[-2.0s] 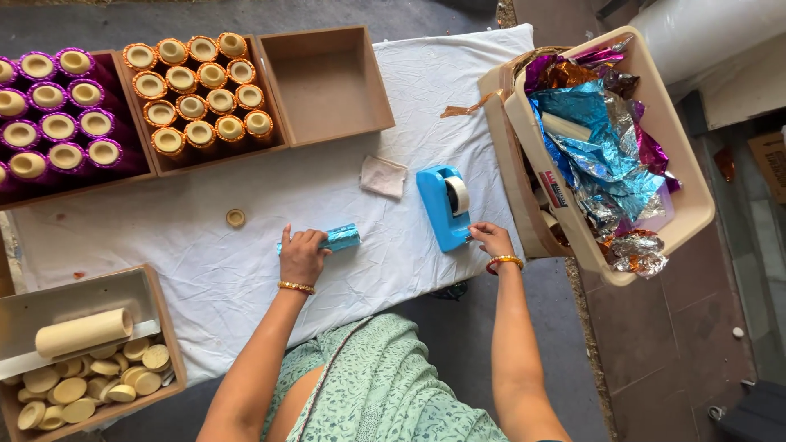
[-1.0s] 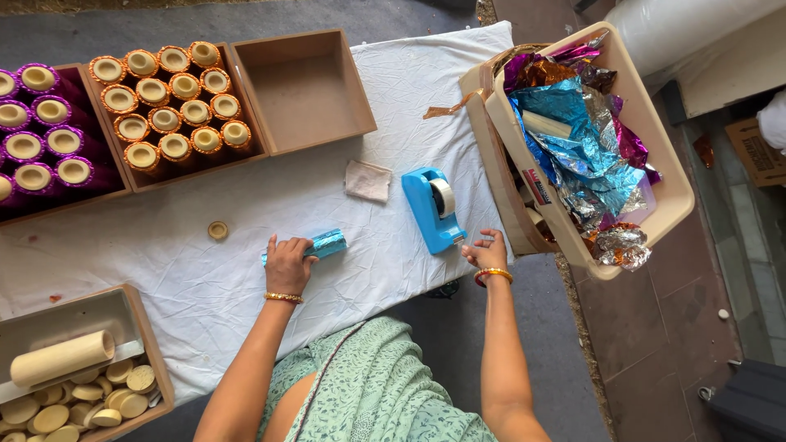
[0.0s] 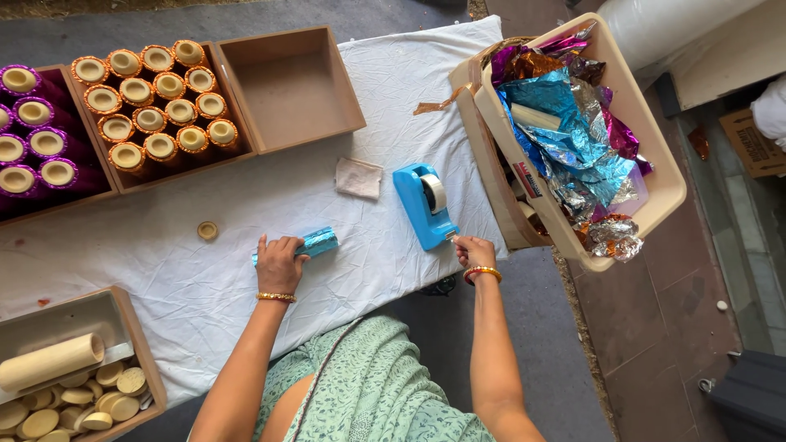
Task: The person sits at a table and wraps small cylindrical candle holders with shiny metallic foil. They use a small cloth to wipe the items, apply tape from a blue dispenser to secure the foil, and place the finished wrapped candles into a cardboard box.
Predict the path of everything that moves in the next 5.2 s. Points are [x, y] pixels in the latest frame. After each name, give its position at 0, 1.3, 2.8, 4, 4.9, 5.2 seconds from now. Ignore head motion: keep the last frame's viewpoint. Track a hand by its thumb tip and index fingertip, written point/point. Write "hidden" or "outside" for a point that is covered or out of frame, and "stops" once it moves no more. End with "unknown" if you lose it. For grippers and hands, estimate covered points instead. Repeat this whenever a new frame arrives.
left hand: [309, 256]/[301, 241] [307, 257]/[303, 245] [310, 257]/[304, 244] [310, 251]/[292, 223] [313, 247]/[291, 229] [296, 244]/[294, 238]
right hand: [455, 238]/[458, 243] [312, 248]/[318, 244] [336, 241]/[335, 227] [310, 250]/[301, 234] [306, 249]/[298, 228] [302, 254]/[295, 229]

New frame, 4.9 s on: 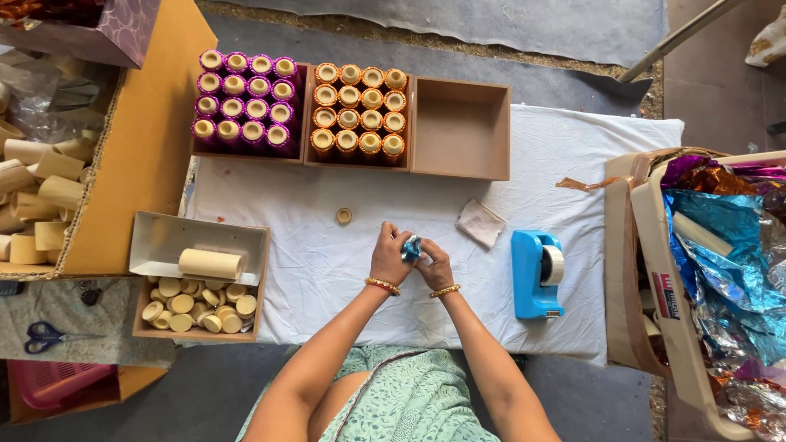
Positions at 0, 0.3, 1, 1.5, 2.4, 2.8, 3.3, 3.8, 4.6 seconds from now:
left hand: [424, 260]/[413, 237] [411, 252]/[411, 246] [411, 269]/[417, 262] [411, 247]/[415, 226] [416, 251]/[426, 249] [411, 258]/[415, 252] [407, 272]/[424, 259] [411, 262]/[419, 252] [410, 265]/[427, 252]

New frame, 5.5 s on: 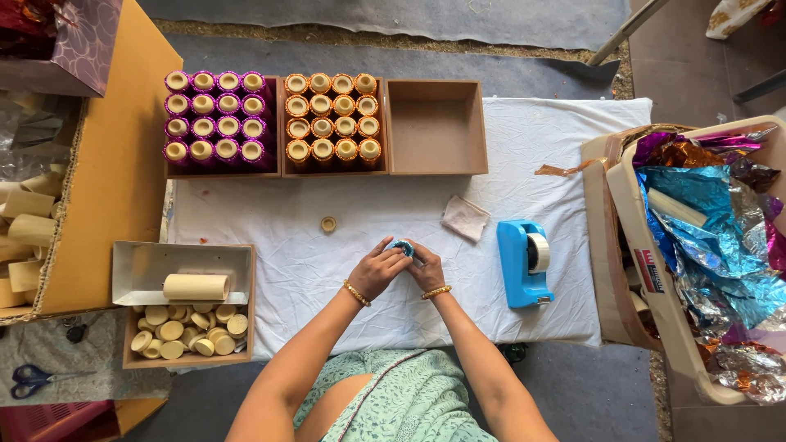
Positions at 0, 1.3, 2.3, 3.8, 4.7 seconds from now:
blue foil-wrapped cylinder: [402, 250] [401, 251] [411, 253] [402, 253] [424, 201]
small round beige cap: [328, 225] [328, 225] hidden [404, 251] [433, 198]
left hand: [399, 264]/[409, 258] [398, 272]/[401, 251] [408, 258]/[410, 246] [397, 252]/[400, 238] [358, 246]/[337, 226]
right hand: [401, 260]/[404, 238] [399, 261]/[404, 237] [401, 262]/[407, 241] [399, 264]/[405, 238] [423, 216]/[428, 198]

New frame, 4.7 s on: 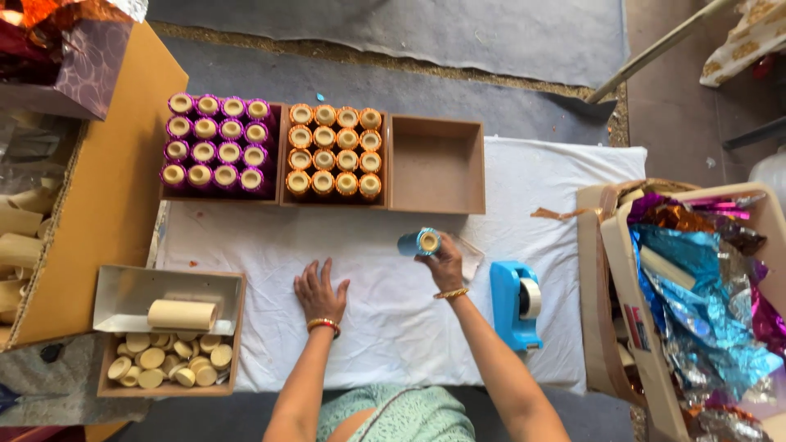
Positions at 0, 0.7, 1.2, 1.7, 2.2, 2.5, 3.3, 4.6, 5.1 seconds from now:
blue foil-wrapped cylinder: [418, 243] [412, 135] stops
small round beige cap: [427, 242] [414, 129] [411, 130] [417, 133] stops
left hand: [347, 281]/[328, 260] [349, 286]/[331, 268] [347, 286]/[330, 267] [348, 286]/[331, 267] [348, 285]/[331, 267] [347, 290]/[333, 270] [349, 316]/[345, 286] [356, 343]/[351, 321] [169, 358]/[159, 353]
right hand: [416, 256]/[422, 239] [406, 150]/[415, 133] [407, 149]/[418, 132] [411, 153]/[422, 134] [416, 243]/[419, 226] [423, 340]/[415, 315] [425, 337]/[427, 314] [447, 358]/[444, 326] [442, 342]/[436, 308]

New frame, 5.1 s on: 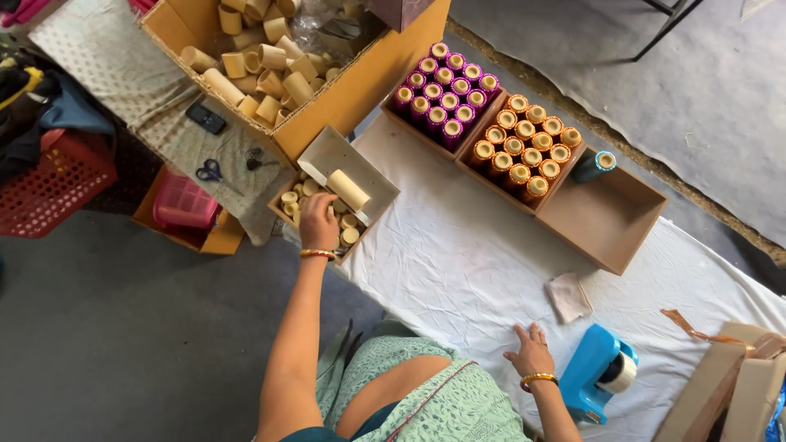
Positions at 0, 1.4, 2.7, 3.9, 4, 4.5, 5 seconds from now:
small pale pink cloth: [567, 297] [567, 297] [522, 307] hidden hidden hidden [522, 316]
bare beige cylinder: [348, 189] [524, 345] [490, 298] [493, 303] [490, 303] [488, 304] [500, 308]
left hand: [332, 206]/[329, 199] [526, 311]/[544, 314] [515, 312]/[520, 304] [518, 307]/[514, 301] [517, 308]/[511, 303] [510, 298]/[502, 297] [524, 301]/[516, 306]
right hand: [505, 355]/[516, 324] [521, 351]/[538, 358] [493, 316]/[494, 314] [495, 324]/[500, 325] [490, 321]/[492, 322] [495, 329]/[503, 326] [508, 329]/[513, 325]

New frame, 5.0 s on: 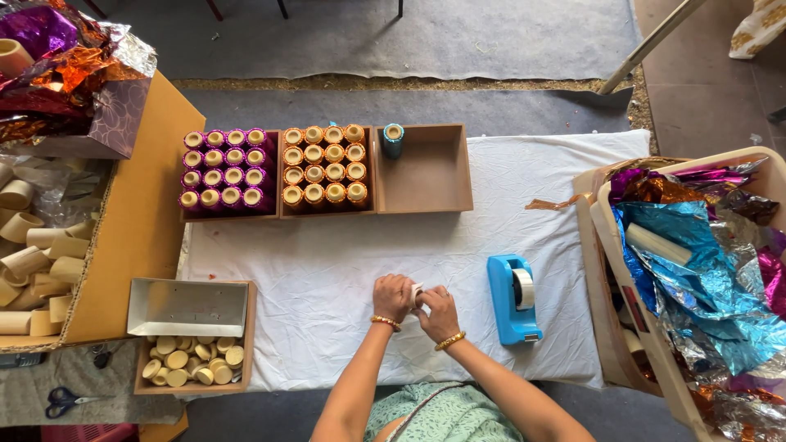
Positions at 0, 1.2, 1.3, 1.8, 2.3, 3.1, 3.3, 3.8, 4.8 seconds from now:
small pale pink cloth: [415, 295] [402, 286] [403, 282] [407, 289] [413, 288] [422, 286] [430, 282] [431, 278] [422, 280]
bare beige cylinder: [405, 295] [404, 284] [404, 286] [407, 297] [405, 288] [412, 288] [419, 286] [413, 281] [419, 286]
left hand: [409, 281]/[410, 287] [402, 271]/[404, 278] [401, 272]/[403, 277] [405, 281]/[405, 287] [403, 276]/[404, 283] [417, 276]/[419, 283] [426, 273]/[426, 281] [426, 269]/[429, 278] [416, 270]/[418, 277]
right hand: [417, 311]/[416, 306] [411, 300]/[418, 297] [413, 300]/[421, 297] [413, 315]/[422, 310] [415, 306]/[422, 301] [422, 306]/[426, 302] [426, 298]/[425, 293] [426, 294]/[423, 291] [427, 304]/[437, 298]

